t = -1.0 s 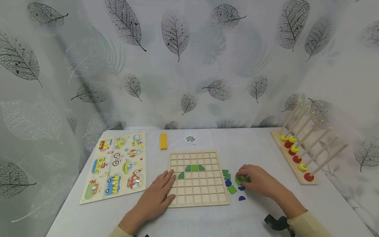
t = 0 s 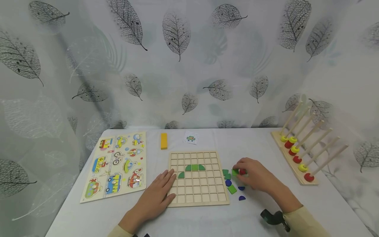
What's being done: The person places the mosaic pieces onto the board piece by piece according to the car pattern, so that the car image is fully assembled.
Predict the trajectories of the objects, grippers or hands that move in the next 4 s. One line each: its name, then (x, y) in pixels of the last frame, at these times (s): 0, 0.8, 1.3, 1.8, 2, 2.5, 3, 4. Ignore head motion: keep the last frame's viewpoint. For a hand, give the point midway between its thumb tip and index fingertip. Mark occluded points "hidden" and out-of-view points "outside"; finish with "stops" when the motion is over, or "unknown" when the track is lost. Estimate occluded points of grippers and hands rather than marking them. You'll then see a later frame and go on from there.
light green square tile: (235, 172) (215, 165) (204, 166) (197, 167) (194, 168) (188, 172) stops
right hand: (236, 175) (216, 168) (205, 168) (198, 168) (195, 169) (189, 174) stops

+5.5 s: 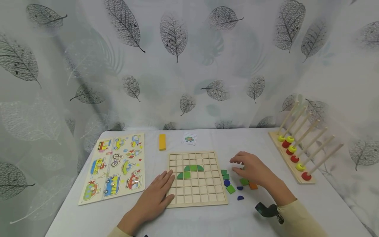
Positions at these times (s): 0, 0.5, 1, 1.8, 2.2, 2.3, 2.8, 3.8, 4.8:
orange square tile: (253, 186) (253, 186) (252, 186) (253, 187) (253, 188) (253, 188) (249, 181) (226, 170) (206, 168)
right hand: (233, 167) (248, 175) (253, 188) (254, 191) (254, 191) (253, 191) (249, 184) (227, 172) (208, 170)

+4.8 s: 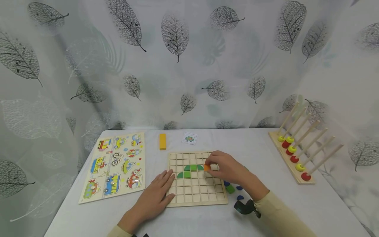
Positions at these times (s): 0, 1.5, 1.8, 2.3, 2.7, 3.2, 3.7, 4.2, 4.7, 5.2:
orange square tile: (207, 168) (195, 172) stops
right hand: (208, 170) (195, 174) (195, 175) (195, 176) (196, 175) (207, 168) (222, 164) (234, 163) (242, 169) (240, 173)

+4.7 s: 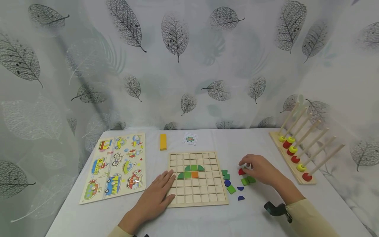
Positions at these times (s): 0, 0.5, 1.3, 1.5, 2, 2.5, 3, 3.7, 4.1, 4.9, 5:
red quarter-circle tile: (242, 172) (240, 171) (237, 170) (237, 171) (237, 170) (236, 167) (233, 165) (226, 164) (222, 165) (211, 167) (209, 168)
right hand: (242, 170) (241, 173) (238, 174) (237, 174) (237, 174) (237, 171) (234, 168) (227, 167) (222, 168) (211, 171) (210, 171)

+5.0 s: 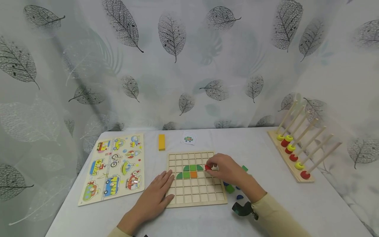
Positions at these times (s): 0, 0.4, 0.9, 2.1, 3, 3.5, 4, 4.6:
red quarter-circle tile: (208, 167) (204, 170) (202, 172) stops
right hand: (209, 171) (204, 173) (202, 175) (203, 173) (229, 164) (241, 163) (245, 166) (245, 171)

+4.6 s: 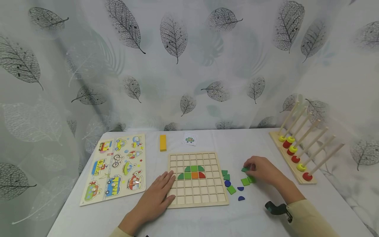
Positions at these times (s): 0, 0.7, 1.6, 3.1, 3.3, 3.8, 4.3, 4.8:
dark green quarter-circle tile: (245, 170) (244, 170) (239, 164) (218, 167) (216, 168) (213, 169) (210, 173) (208, 174)
right hand: (246, 172) (245, 172) (239, 167) (218, 169) (216, 170) (213, 172) (210, 175) (210, 177)

